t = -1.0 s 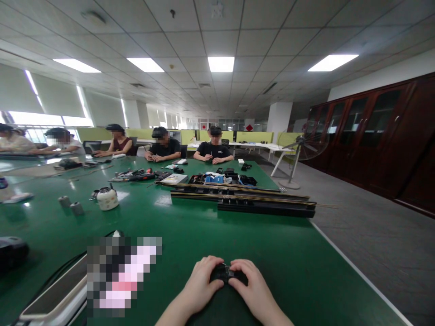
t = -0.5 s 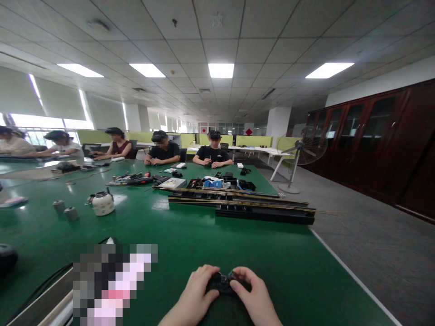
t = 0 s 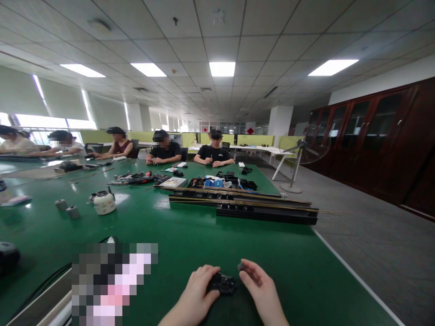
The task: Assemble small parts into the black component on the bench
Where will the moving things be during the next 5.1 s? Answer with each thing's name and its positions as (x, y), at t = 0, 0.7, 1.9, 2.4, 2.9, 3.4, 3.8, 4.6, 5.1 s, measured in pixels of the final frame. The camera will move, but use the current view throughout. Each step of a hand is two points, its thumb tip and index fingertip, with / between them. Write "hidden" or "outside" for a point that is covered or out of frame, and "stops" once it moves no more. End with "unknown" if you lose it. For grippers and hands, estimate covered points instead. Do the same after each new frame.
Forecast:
small grey scroll wheel: (241, 267) (250, 261) (255, 258) (255, 258) (255, 258) (255, 258) (255, 258) (248, 262) (239, 267)
right hand: (241, 271)/(240, 262) (252, 263)/(251, 257) (257, 262)/(255, 256) (257, 261)/(255, 257) (257, 261)/(255, 256) (257, 261)/(256, 257) (258, 261)/(256, 256) (250, 264)/(249, 258) (239, 272)/(240, 264)

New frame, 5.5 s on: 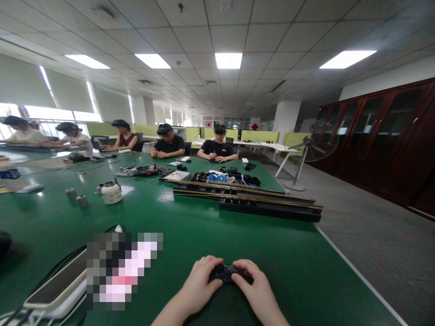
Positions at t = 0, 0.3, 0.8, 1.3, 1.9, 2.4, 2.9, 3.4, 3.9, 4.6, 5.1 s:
right hand: (234, 274)/(233, 267) (231, 281)/(228, 273) (230, 283)/(226, 274) (236, 287)/(228, 268) (244, 276)/(237, 258) (248, 268)/(246, 255) (251, 264)/(250, 253) (251, 265)/(250, 254) (251, 264)/(249, 255) (231, 286)/(227, 275) (233, 286)/(227, 279)

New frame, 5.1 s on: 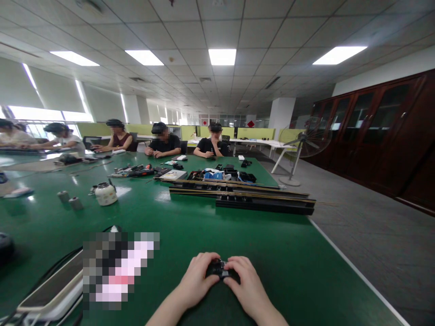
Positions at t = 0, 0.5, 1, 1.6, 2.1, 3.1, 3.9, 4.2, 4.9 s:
small grey scroll wheel: (224, 266) (224, 264) (235, 254) (242, 249) (248, 245) (252, 244) stops
right hand: (228, 278)/(223, 273) (229, 274)/(226, 268) (236, 258)/(236, 253) (245, 252)/(244, 244) (250, 248)/(248, 243) (256, 246)/(253, 243) stops

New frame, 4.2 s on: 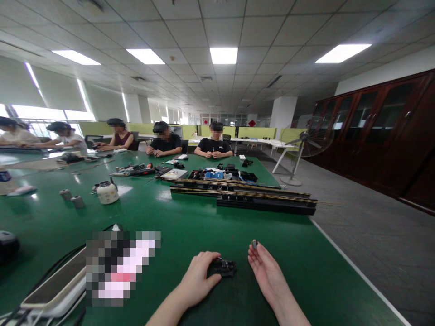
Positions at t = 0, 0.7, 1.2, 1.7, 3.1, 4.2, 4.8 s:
small grey scroll wheel: (254, 244) (253, 244) (250, 245) (241, 250) (224, 263) stops
right hand: (258, 245)/(255, 242) (256, 246)/(255, 242) (254, 247)/(252, 243) (243, 252)/(243, 245) (228, 276)/(222, 268) (230, 278)/(224, 268) (238, 274)/(228, 258)

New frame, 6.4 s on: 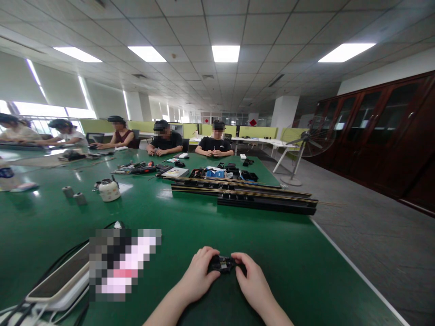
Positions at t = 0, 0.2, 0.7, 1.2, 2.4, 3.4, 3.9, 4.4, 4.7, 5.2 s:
left hand: (214, 273)/(220, 257) (215, 273)/(221, 257) (215, 274)/(221, 256) (216, 274)/(222, 256) (216, 270)/(220, 254) (215, 271)/(221, 256) (215, 270)/(220, 254) (217, 266)/(220, 253) stops

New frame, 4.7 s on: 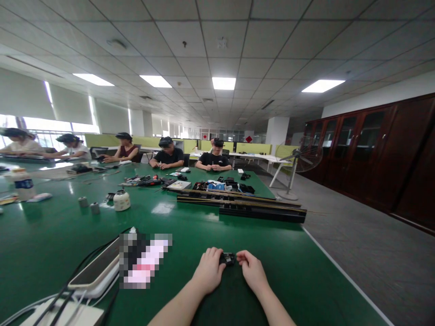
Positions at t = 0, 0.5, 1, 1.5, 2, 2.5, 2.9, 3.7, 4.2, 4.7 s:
right hand: (244, 261)/(236, 257) (245, 262)/(236, 257) (244, 262)/(236, 258) (245, 263)/(237, 256) (247, 261)/(239, 253) (247, 261)/(240, 254) (242, 260)/(235, 254) (231, 269)/(227, 262) stops

